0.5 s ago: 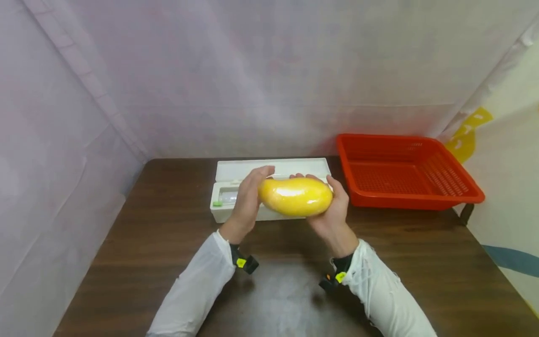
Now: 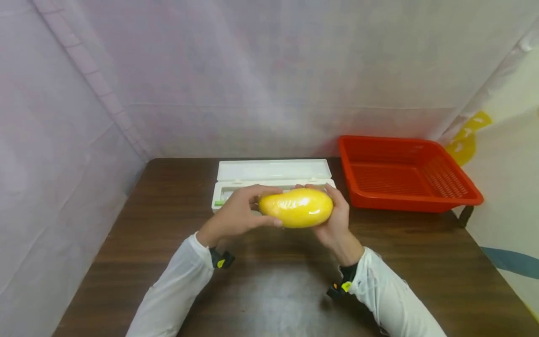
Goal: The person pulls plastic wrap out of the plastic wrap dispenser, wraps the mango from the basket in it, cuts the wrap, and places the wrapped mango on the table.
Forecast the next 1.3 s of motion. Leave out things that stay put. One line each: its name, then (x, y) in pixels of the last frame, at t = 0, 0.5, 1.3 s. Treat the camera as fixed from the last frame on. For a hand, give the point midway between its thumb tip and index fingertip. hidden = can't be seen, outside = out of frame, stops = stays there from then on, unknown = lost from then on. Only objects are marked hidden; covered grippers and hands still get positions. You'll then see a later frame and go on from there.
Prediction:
yellow mango in plastic wrap: (296, 207) (292, 223) (288, 249)
left hand: (282, 207) (276, 223) (275, 248)
right hand: (315, 183) (312, 220) (304, 245)

